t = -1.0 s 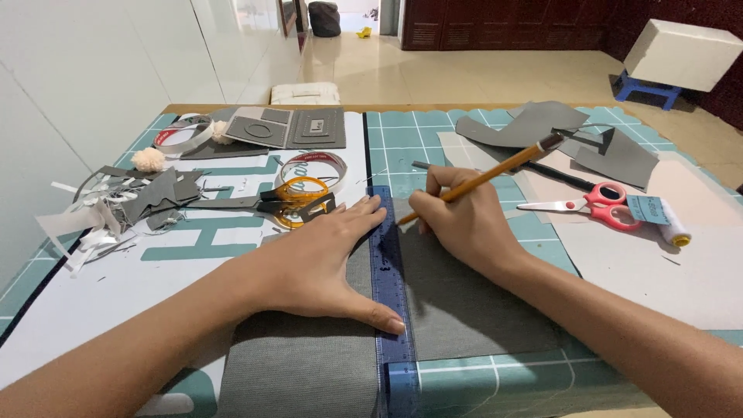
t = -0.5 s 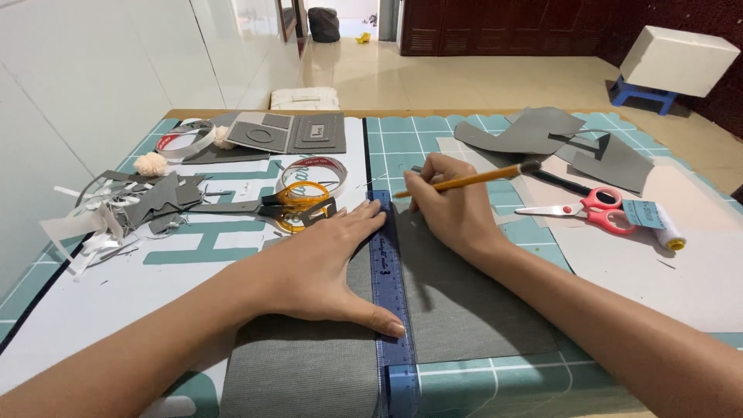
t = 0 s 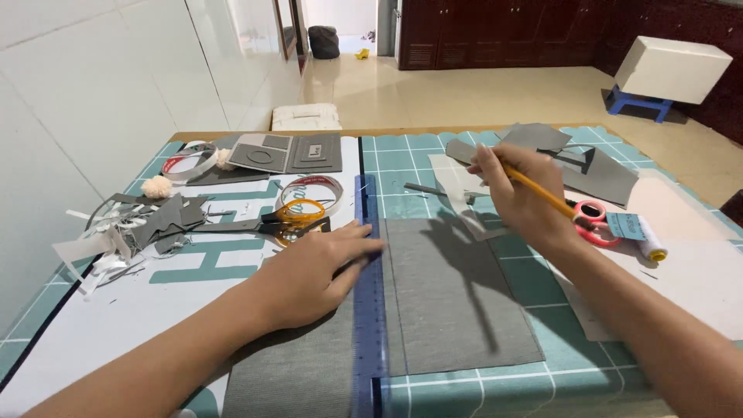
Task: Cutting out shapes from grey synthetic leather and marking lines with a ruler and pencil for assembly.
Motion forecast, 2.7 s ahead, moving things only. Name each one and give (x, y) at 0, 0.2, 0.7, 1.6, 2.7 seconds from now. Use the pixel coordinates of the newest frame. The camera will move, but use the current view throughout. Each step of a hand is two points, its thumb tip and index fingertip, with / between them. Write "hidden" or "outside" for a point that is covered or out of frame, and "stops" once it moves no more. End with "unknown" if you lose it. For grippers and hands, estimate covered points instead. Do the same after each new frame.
orange pencil: (534, 188) (514, 217) (524, 206) (487, 228) (499, 207)
blue plastic ruler: (369, 293) (354, 293) (318, 274) (313, 273) (322, 293)
large grey synthetic leather sheet: (362, 316) (362, 316) (362, 316) (362, 316) (396, 325)
left hand: (368, 267)/(384, 242) (365, 271)/(378, 261) (336, 280)/(369, 224) (366, 262)/(360, 214) (381, 264)/(359, 257)
right hand: (476, 145)/(464, 159) (454, 195)/(457, 186) (509, 188)/(493, 171) (459, 211)/(455, 189) (461, 187)/(460, 184)

